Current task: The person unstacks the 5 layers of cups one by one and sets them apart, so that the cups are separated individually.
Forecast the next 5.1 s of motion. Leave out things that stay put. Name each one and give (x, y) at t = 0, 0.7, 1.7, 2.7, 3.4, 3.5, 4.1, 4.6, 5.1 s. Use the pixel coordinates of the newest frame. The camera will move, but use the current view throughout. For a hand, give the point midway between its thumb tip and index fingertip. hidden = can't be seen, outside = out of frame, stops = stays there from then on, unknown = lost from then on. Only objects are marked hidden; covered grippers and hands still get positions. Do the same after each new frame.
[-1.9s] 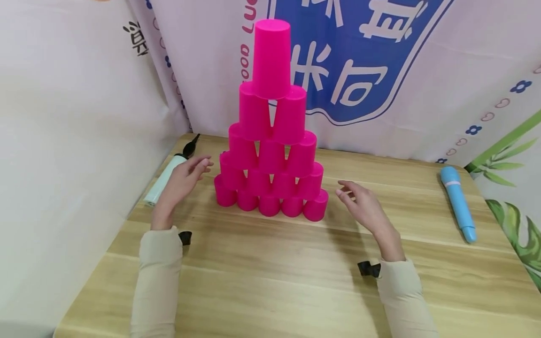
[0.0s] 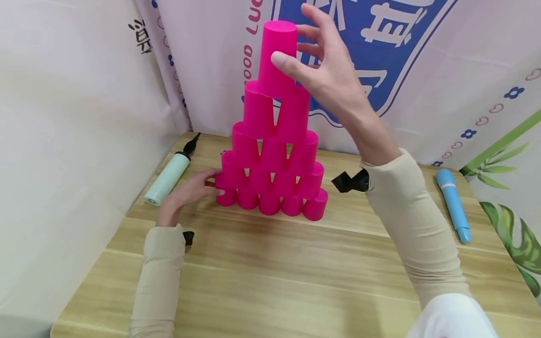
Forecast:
pink plastic cup: (277, 58) (277, 57) (372, 158) (368, 166) stops
pink plastic cup: (292, 116) (292, 116) (292, 116) (292, 116) (294, 112) (294, 113) (294, 113) (396, 98) (414, 154)
right hand: (285, 37) (273, 47) (368, 153) (378, 135) (291, 96) (291, 99) (292, 104) (397, 88) (412, 146)

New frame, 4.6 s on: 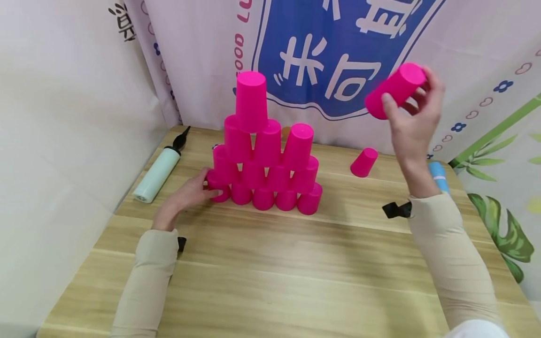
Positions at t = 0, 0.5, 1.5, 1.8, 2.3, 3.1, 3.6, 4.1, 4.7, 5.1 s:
pink plastic cup: (395, 91) (408, 148) (386, 166) stops
pink plastic cup: (251, 101) (251, 101) (251, 101) (251, 101) (251, 101) (251, 101) (251, 101) (292, 83) (414, 138) (417, 172)
right hand: (394, 81) (405, 140) (384, 159) (383, 161) (396, 147) (252, 91) (243, 92) (289, 77) (410, 132) (414, 163)

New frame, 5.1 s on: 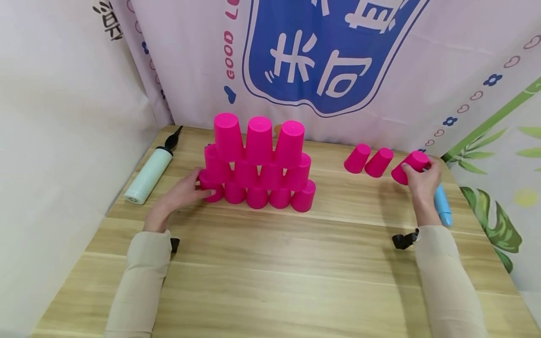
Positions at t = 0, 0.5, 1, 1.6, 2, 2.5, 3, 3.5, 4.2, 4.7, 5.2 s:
pink plastic cup: (290, 144) (290, 144) (290, 144) (290, 144) (290, 145) (295, 143) (369, 148) (373, 169) (371, 172) stops
right hand: (407, 159) (400, 166) (402, 160) (311, 132) (285, 136) (290, 137) (364, 142) (370, 164) (368, 166) (369, 167) (341, 136)

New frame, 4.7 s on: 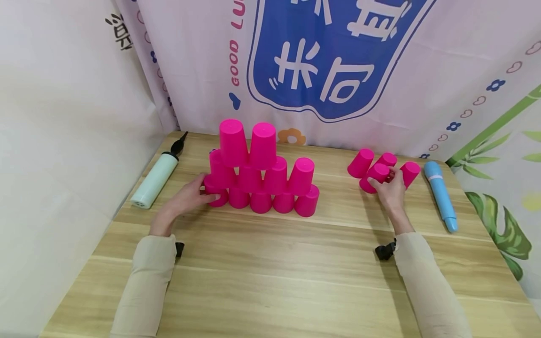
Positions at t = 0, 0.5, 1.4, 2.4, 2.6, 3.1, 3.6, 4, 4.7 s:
pink plastic cup: (263, 146) (263, 146) (264, 144) (357, 142) (377, 155) (401, 176) (402, 181) (396, 185) (392, 185)
right hand: (372, 171) (344, 141) (256, 140) (351, 138) (373, 149) (396, 170) (398, 178) (391, 179) (396, 170)

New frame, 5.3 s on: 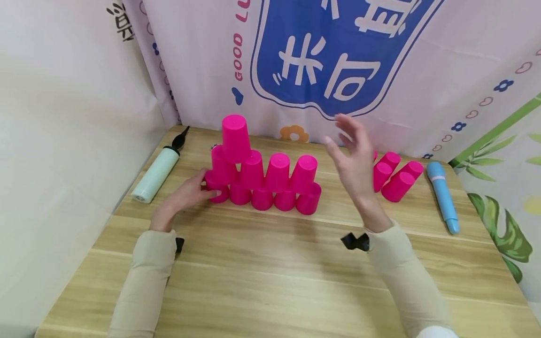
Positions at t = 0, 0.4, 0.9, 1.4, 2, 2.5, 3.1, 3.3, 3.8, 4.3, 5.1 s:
pink plastic cup: (236, 139) (236, 139) (236, 137) (236, 138) (270, 133) (359, 141) (358, 172) stops
right hand: (324, 129) (249, 122) (228, 127) (226, 130) (264, 125) (352, 134) (355, 163) (354, 166) (353, 168) (355, 162) (300, 165)

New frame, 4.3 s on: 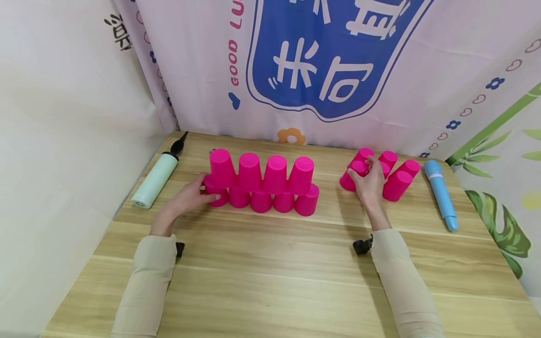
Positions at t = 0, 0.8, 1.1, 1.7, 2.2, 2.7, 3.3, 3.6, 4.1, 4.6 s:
pink plastic cup: (301, 176) (300, 174) (300, 175) (326, 168) (350, 175) (365, 182) (368, 185) stops
right hand: (351, 163) (296, 166) (293, 169) (321, 162) (347, 169) (362, 175) (366, 178) stops

